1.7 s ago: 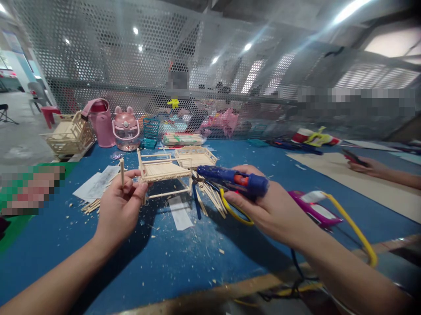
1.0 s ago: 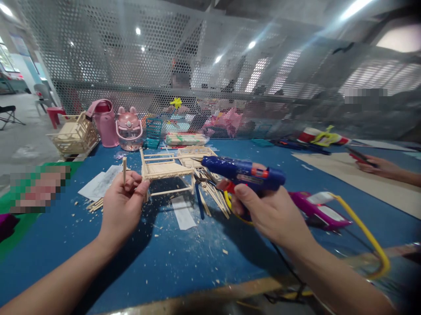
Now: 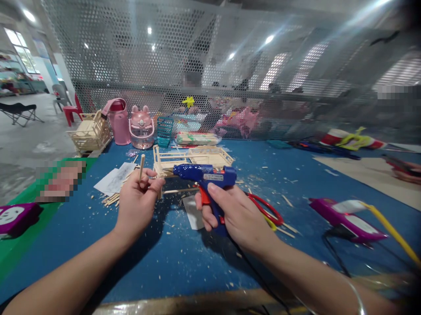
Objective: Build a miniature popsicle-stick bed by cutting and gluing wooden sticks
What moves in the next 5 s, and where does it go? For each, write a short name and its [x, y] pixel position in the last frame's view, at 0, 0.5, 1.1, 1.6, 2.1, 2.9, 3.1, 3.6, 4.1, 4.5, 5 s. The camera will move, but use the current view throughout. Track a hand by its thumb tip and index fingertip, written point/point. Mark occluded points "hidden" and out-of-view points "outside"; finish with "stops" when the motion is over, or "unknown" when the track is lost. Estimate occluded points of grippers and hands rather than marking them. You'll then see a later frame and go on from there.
blue hot glue gun: [208, 176] [207, 176] [269, 167] [222, 153] [221, 154] [218, 159] stops
miniature wooden stick bed frame: [174, 166] [173, 167] [180, 169] [187, 171] [185, 172] [185, 170] [185, 171] [183, 171] [184, 171] [184, 171] [190, 169]
thin wooden stick: [141, 169] [142, 169] [142, 171] [146, 176] [152, 180] [188, 173] [186, 174] [183, 175] [183, 175] hidden hidden
left hand: [161, 178]/[152, 182] [161, 179]/[152, 183] [161, 178]/[148, 186] [163, 183]/[148, 192] [163, 185]/[152, 195] [164, 182]/[161, 178] [164, 182]/[161, 178] [165, 182]/[161, 179] [165, 183]/[161, 179] [165, 182]/[156, 174] [177, 195]/[155, 204]
right hand: [205, 183]/[201, 204] [203, 182]/[201, 201] [251, 175]/[242, 168] [224, 157]/[221, 148] [213, 160]/[200, 148] [220, 168]/[216, 168] [214, 171]/[209, 170] [209, 172]/[204, 171] [210, 173]/[202, 172] [206, 186]/[209, 185] [219, 158]/[216, 165]

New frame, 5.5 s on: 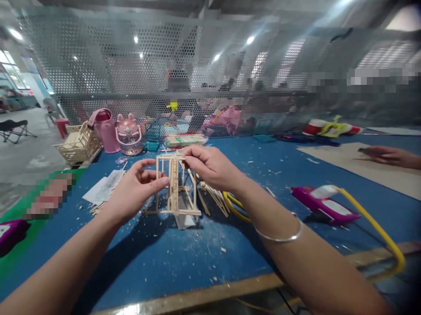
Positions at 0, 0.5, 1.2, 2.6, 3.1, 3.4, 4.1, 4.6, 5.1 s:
miniature wooden stick bed frame: [174, 186] [174, 189] [173, 191] [172, 192] [171, 194] [177, 181] [168, 171] [165, 178] [165, 177]
left hand: [168, 177]/[159, 164] [171, 181]/[159, 165] [169, 185]/[162, 169] [168, 186]/[158, 170] [168, 183]/[156, 167] [146, 167]/[141, 161] [150, 188]/[140, 175] [153, 201]/[146, 189] [152, 198]/[148, 195]
right hand: [185, 159]/[183, 167] [185, 164]/[183, 172] [186, 166]/[184, 173] [184, 169]/[182, 177] [183, 171]/[182, 179] [195, 157]/[192, 163] [186, 185]/[191, 190] [201, 192]/[193, 179] [181, 194]/[181, 187]

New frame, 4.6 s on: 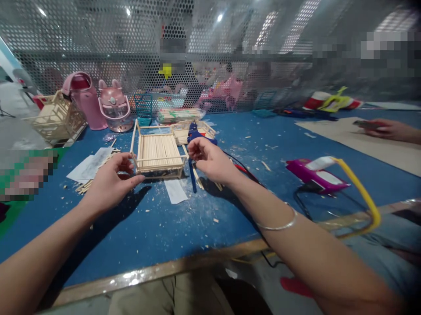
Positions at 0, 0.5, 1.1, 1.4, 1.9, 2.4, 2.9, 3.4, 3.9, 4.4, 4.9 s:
right hand: [197, 165]/[189, 152] [176, 168]/[175, 161] [154, 168]/[154, 167] [153, 168]/[155, 170] [151, 169]/[154, 170] [194, 161]/[188, 151] [176, 169]/[183, 174] [188, 146]/[192, 155] [174, 129]/[180, 129] [160, 130]/[166, 153] [164, 131]/[167, 152]

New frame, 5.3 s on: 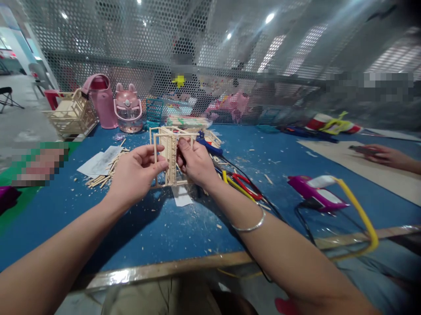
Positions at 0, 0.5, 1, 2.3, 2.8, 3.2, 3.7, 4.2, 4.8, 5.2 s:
miniature wooden stick bed frame: [170, 158] [170, 158] [170, 159] [170, 158] [169, 157] [171, 155] [178, 142] [167, 135] [165, 142] [162, 144]
left hand: [170, 162]/[165, 149] [166, 151]/[160, 138] [170, 148]/[153, 126] [166, 184]/[169, 168] [167, 186]/[168, 168] [154, 153]/[152, 144] [164, 162]/[163, 167] [162, 158]/[159, 157] [160, 160]/[162, 168] [153, 156]/[150, 166]
right hand: [180, 136]/[179, 156] [178, 138]/[178, 160] [178, 142]/[177, 162] [179, 139]/[178, 159] [179, 139]/[178, 159] [185, 133]/[181, 154] [196, 126]/[191, 141] [177, 156]/[179, 162] [178, 160]/[182, 166] [176, 164]/[181, 169]

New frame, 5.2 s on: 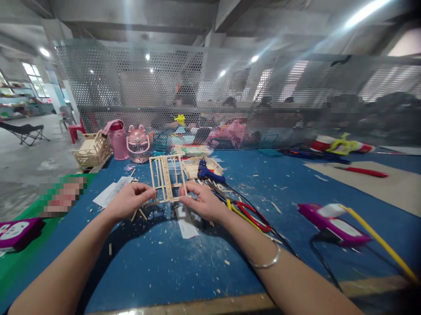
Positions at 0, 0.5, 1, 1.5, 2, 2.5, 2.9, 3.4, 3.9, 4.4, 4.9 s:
miniature wooden stick bed frame: [166, 179] [159, 185] [157, 186] [157, 182] [157, 188] [157, 188] [164, 177] [165, 175] [165, 174] [165, 174] [167, 170]
left hand: [158, 190]/[156, 198] [144, 169]/[149, 171] [147, 172]/[143, 167] [144, 170]/[142, 161] [150, 175]/[145, 167] [150, 175]/[144, 166] [139, 169]/[139, 165] [149, 179]/[148, 182] [161, 194]/[159, 200] [159, 192]/[161, 193] [158, 190]/[157, 195]
right hand: [179, 197]/[183, 201] [173, 206]/[178, 208] [171, 209]/[178, 211] [175, 198]/[176, 200] [168, 215]/[175, 214] [169, 215]/[175, 214] [172, 200]/[178, 202] [174, 197]/[179, 197] [174, 195]/[180, 197] [174, 195]/[180, 197] [204, 165]/[199, 170]

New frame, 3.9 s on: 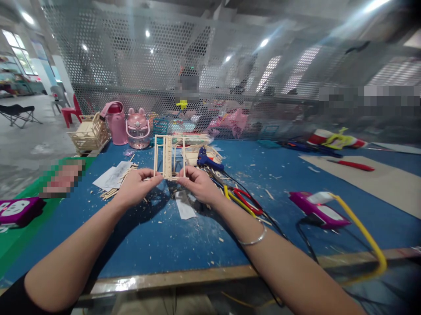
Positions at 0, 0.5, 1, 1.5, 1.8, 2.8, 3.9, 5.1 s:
blue hot glue gun: [208, 161] [208, 161] [208, 161] [207, 159] [217, 144] [200, 174] [201, 175] [196, 129]
left hand: [163, 177]/[161, 183] [161, 175]/[163, 177] stops
right hand: [176, 179]/[181, 181] [176, 179]/[181, 181] [207, 151]/[201, 156] [210, 167]/[208, 161] [212, 149]/[212, 152] [200, 183]/[196, 170] [201, 185]/[197, 172] [193, 139]/[191, 129]

